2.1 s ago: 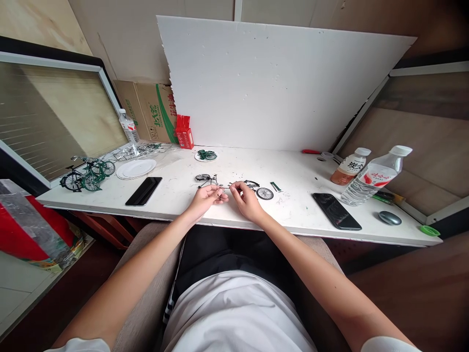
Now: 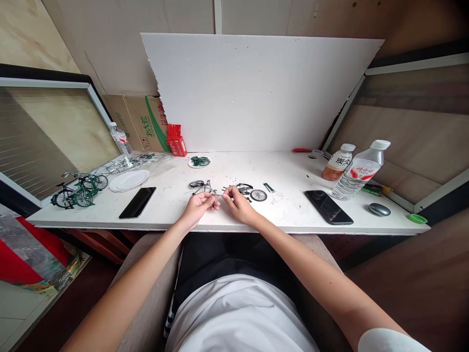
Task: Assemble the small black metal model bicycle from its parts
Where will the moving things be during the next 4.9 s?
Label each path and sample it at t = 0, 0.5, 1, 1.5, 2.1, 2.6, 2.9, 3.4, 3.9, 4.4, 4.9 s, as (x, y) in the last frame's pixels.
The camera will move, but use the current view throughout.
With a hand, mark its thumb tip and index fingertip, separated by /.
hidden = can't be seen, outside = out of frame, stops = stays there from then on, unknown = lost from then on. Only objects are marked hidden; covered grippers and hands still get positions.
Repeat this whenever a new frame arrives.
left hand: (217, 197)/(215, 199) (218, 199)/(216, 201) (219, 202)/(216, 203) (218, 200)/(216, 201) (217, 198)/(215, 200) (218, 198)/(218, 199) (218, 198)/(218, 199) (219, 199)/(218, 199) (220, 197)/(220, 201) (207, 198)/(205, 192) (201, 198)/(204, 192)
right hand: (224, 195)/(226, 197) (223, 196)/(225, 195) (226, 192)/(228, 203) (223, 195)/(227, 202) (224, 194)/(226, 203) (214, 213)/(226, 210) (221, 201)/(221, 210) (216, 210)/(216, 205) (219, 206)/(217, 204) stops

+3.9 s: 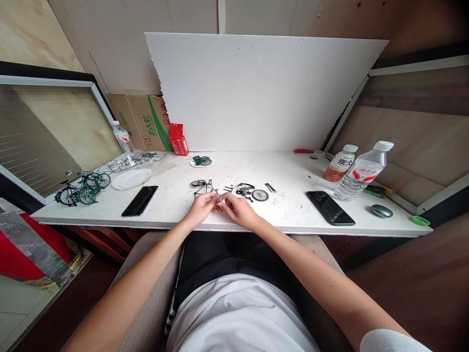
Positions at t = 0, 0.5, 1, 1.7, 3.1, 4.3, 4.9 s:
left hand: (222, 197)/(222, 200) (209, 197)/(207, 192) (203, 197)/(206, 192) stops

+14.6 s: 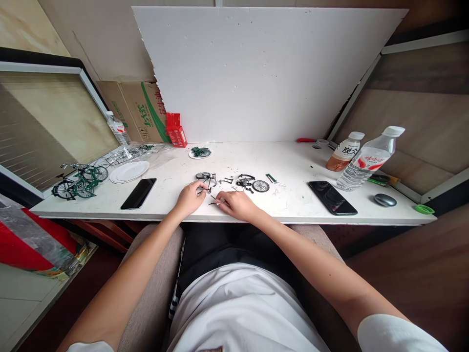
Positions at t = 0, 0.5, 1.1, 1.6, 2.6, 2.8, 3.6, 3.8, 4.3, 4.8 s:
black model bicycle frame with front wheel: (206, 180) (206, 180) (206, 180) (206, 180) (202, 177) (207, 177) (216, 181) stops
left hand: (204, 192)/(208, 189) (205, 191)/(208, 189) (205, 192)/(208, 189) (205, 191)/(208, 189) (206, 186)/(206, 177) (212, 187)/(212, 179) (219, 190)/(215, 181) (219, 190)/(214, 181) (219, 191)/(211, 186) (220, 193)/(213, 187)
right hand: (217, 203)/(218, 201) (217, 203)/(219, 202) (217, 203)/(218, 202) (217, 203)/(218, 201) (220, 200)/(218, 197) (220, 200)/(219, 197) (223, 192)/(224, 191) stops

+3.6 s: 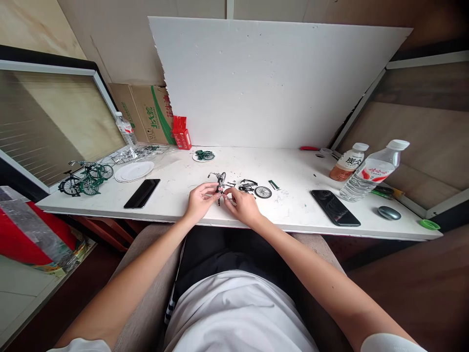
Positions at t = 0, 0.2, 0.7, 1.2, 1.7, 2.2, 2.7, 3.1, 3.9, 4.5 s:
right hand: (225, 197)/(226, 195) (225, 197)/(226, 195) (226, 198)/(226, 196) (223, 200)/(224, 196) (224, 201)/(225, 198) (224, 202)/(225, 198) (224, 201)/(225, 198) (223, 201)/(225, 199) (222, 201)/(224, 198) (236, 190)/(225, 181)

